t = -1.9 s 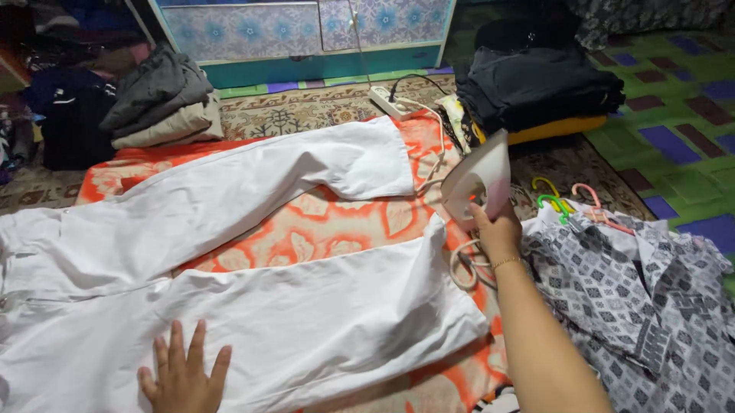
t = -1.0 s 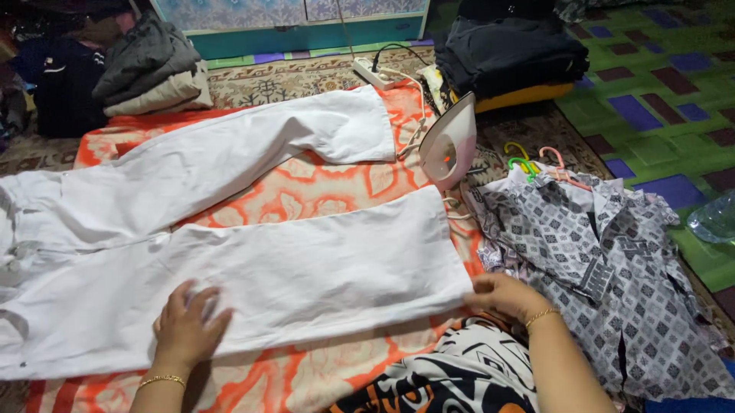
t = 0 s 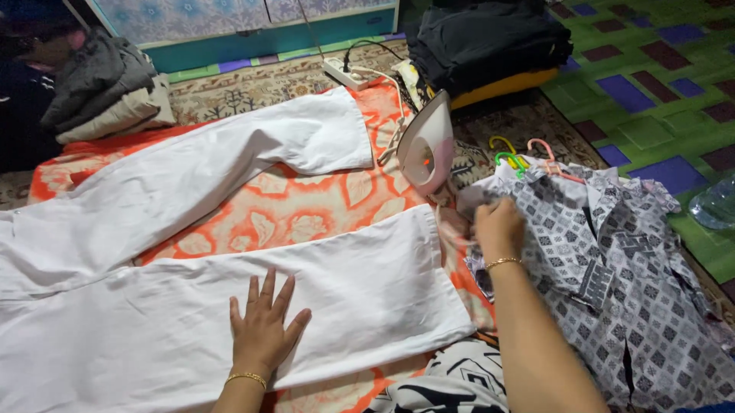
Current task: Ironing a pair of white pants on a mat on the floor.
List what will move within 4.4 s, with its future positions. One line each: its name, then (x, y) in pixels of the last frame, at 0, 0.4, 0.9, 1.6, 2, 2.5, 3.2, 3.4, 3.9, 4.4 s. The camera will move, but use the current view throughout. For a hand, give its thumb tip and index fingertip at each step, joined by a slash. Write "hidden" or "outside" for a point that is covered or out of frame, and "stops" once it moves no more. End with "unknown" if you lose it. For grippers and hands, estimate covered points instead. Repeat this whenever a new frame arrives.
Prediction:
pink and white clothes iron: (427, 147) (427, 147) (427, 147) (427, 147) (427, 147) (427, 147) (427, 147) (427, 147) (429, 146) (400, 236)
white pants: (189, 275) (184, 276) (188, 268) (181, 268) (173, 270) (171, 271) (161, 277) stops
left hand: (310, 313)/(292, 276) (292, 300)/(279, 269) (130, 279)/(131, 269) (308, 355)/(307, 343) (318, 320)/(309, 310) (273, 358)/(267, 319) (172, 392)/(181, 382) (218, 349)/(221, 345) (291, 328)/(280, 288) (290, 328)/(279, 288)
right hand: (484, 207)/(488, 211) (419, 220)/(438, 206) (407, 235)/(406, 209) (434, 298)/(455, 293) (440, 317)/(451, 299) (376, 278)/(383, 234) (378, 294)/(387, 240) (375, 295)/(386, 239) (429, 173)/(451, 161) (390, 198)/(410, 194)

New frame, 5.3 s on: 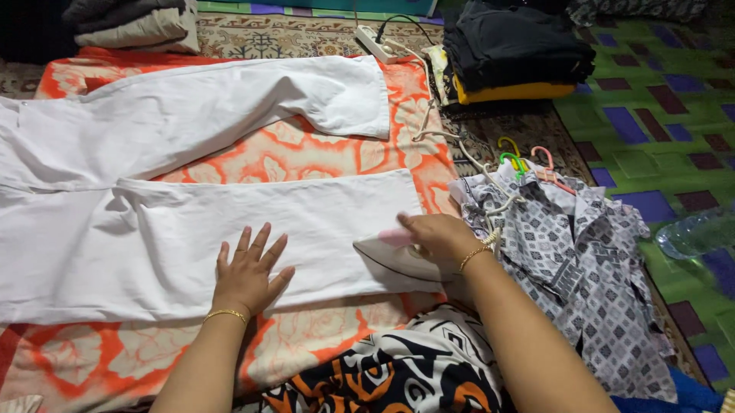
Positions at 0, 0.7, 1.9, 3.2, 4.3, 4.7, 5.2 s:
pink and white clothes iron: (402, 252) (403, 248) (375, 208) (332, 197) (306, 278) (242, 281) (202, 288)
white pants: (178, 201) (178, 201) (178, 201) (178, 201) (163, 202) stops
left hand: (293, 271)/(285, 236) (292, 269)/(285, 234) (293, 268)/(285, 233) (219, 291)/(221, 265) (85, 297)/(50, 282) (62, 297)/(11, 310) (55, 305)/(16, 294)
right hand: (402, 233)/(417, 238) (417, 209)/(424, 213) (365, 204)/(393, 197) (324, 201)/(355, 189) (323, 279)/(346, 258) (262, 279)/(287, 259) (221, 288)/(246, 264)

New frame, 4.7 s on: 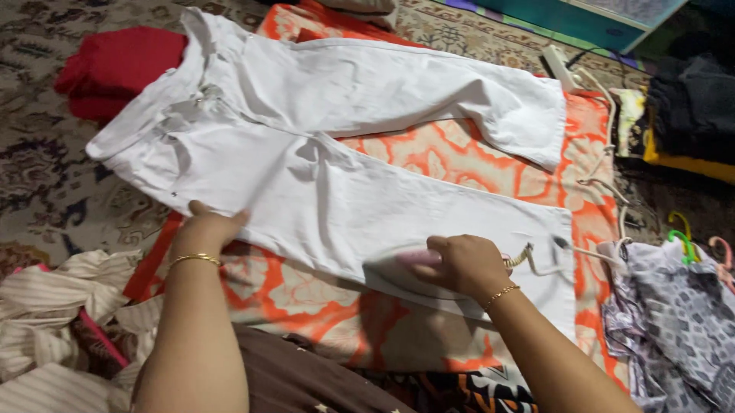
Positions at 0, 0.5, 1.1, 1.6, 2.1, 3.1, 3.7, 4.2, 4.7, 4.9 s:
pink and white clothes iron: (416, 270) (381, 262) (334, 240) (360, 188) (355, 217) (359, 187) (361, 185) (375, 267) (425, 208) (424, 196)
left hand: (242, 217)/(203, 213) (230, 220)/(207, 200) (278, 184)/(283, 178) (298, 207)/(292, 193) (297, 200)/(293, 188) (320, 196)/(322, 180) (320, 196)/(321, 177) (330, 199)/(343, 183) (381, 276)/(376, 214) unknown
right hand: (414, 270)/(439, 259) (376, 264)/(401, 249) (320, 241)/(349, 232) (352, 183)/(378, 177) (349, 206)/(375, 206) (353, 179)/(380, 182) (352, 173)/(380, 179) (366, 262)/(392, 257) (415, 202)/(445, 205) (418, 189)/(445, 190)

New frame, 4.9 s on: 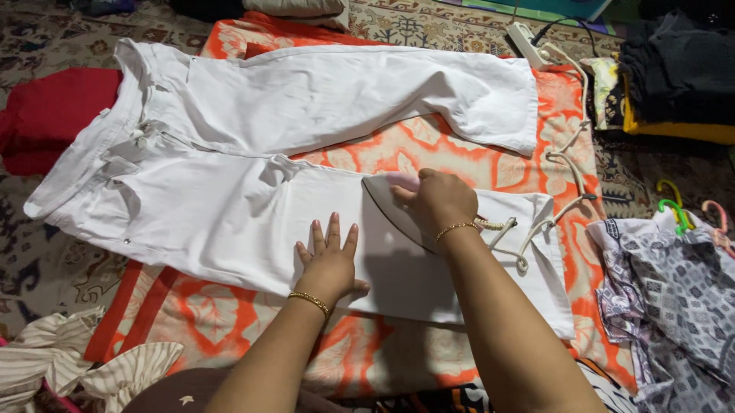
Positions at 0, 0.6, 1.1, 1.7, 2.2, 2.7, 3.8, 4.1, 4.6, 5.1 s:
pink and white clothes iron: (400, 202) (416, 217) (426, 270) (486, 216) (503, 281) (550, 239) (554, 231) (537, 252) (525, 313) (441, 298)
right hand: (392, 196)/(421, 193) (406, 213)/(434, 211) (424, 266)/(449, 256) (476, 205)/(507, 203) (494, 273)/(520, 268) (547, 215)/(580, 228) (548, 213)/(579, 217) (533, 249)/(553, 241) (524, 321)/(543, 301) (448, 301)/(458, 281)

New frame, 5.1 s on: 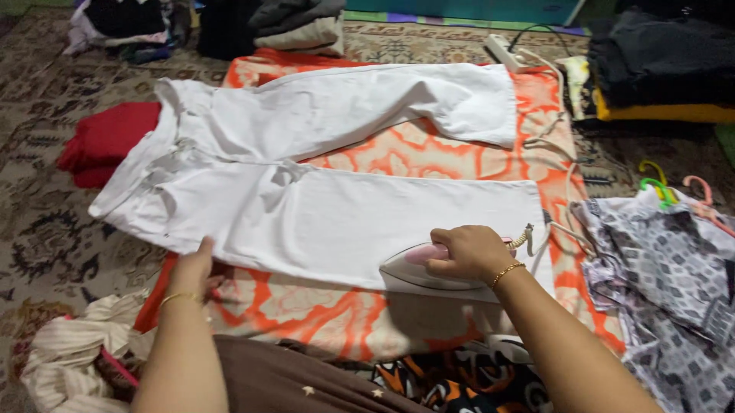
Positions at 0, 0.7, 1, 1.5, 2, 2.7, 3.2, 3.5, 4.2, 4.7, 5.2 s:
pink and white clothes iron: (427, 265) (315, 254) (303, 245) (418, 227) (338, 198) (472, 222) (504, 230) (471, 273) (518, 219) (544, 244) (570, 154)
left hand: (218, 242)/(211, 261) (213, 247)/(202, 254) (254, 232)/(229, 215) (342, 262)/(311, 227) (342, 264)/(308, 229) (340, 261)/(309, 228) (337, 255)/(321, 225) (383, 256)/(375, 227) (435, 276)/(401, 232) (434, 278)/(401, 234) unknown
right hand: (432, 265)/(443, 250) (299, 255)/(316, 241) (295, 243)/(311, 229) (407, 213)/(427, 214) (331, 187)/(349, 179) (468, 200)/(490, 202) (508, 214)/(531, 216) (475, 269)/(493, 257) (525, 197)/(551, 205) (557, 211)/(578, 220) (568, 186)/(590, 160)

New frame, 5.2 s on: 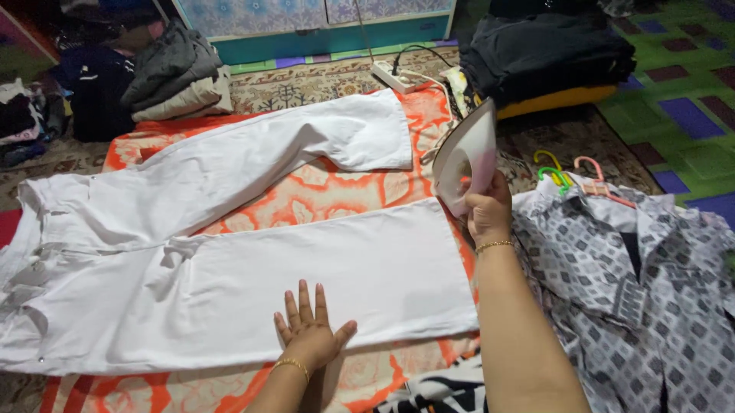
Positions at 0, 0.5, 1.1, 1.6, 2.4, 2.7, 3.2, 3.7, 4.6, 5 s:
pink and white clothes iron: (466, 161) (449, 153) (429, 129) (429, 129) (429, 129) (429, 129) (429, 129) (416, 120) (433, 174) (472, 147)
white pants: (218, 249) (218, 249) (224, 248) (250, 247) (249, 243) (247, 245) (240, 237) (240, 232) (240, 232) (257, 233)
right hand: (464, 197)/(476, 168) (455, 190)/(460, 165) (444, 271)/(464, 256) (512, 275)/(531, 265) (436, 215)/(431, 203) (425, 217)/(427, 213) (417, 199)/(421, 180) (416, 113)/(439, 96) (435, 177)/(452, 167) (475, 152)/(498, 147)

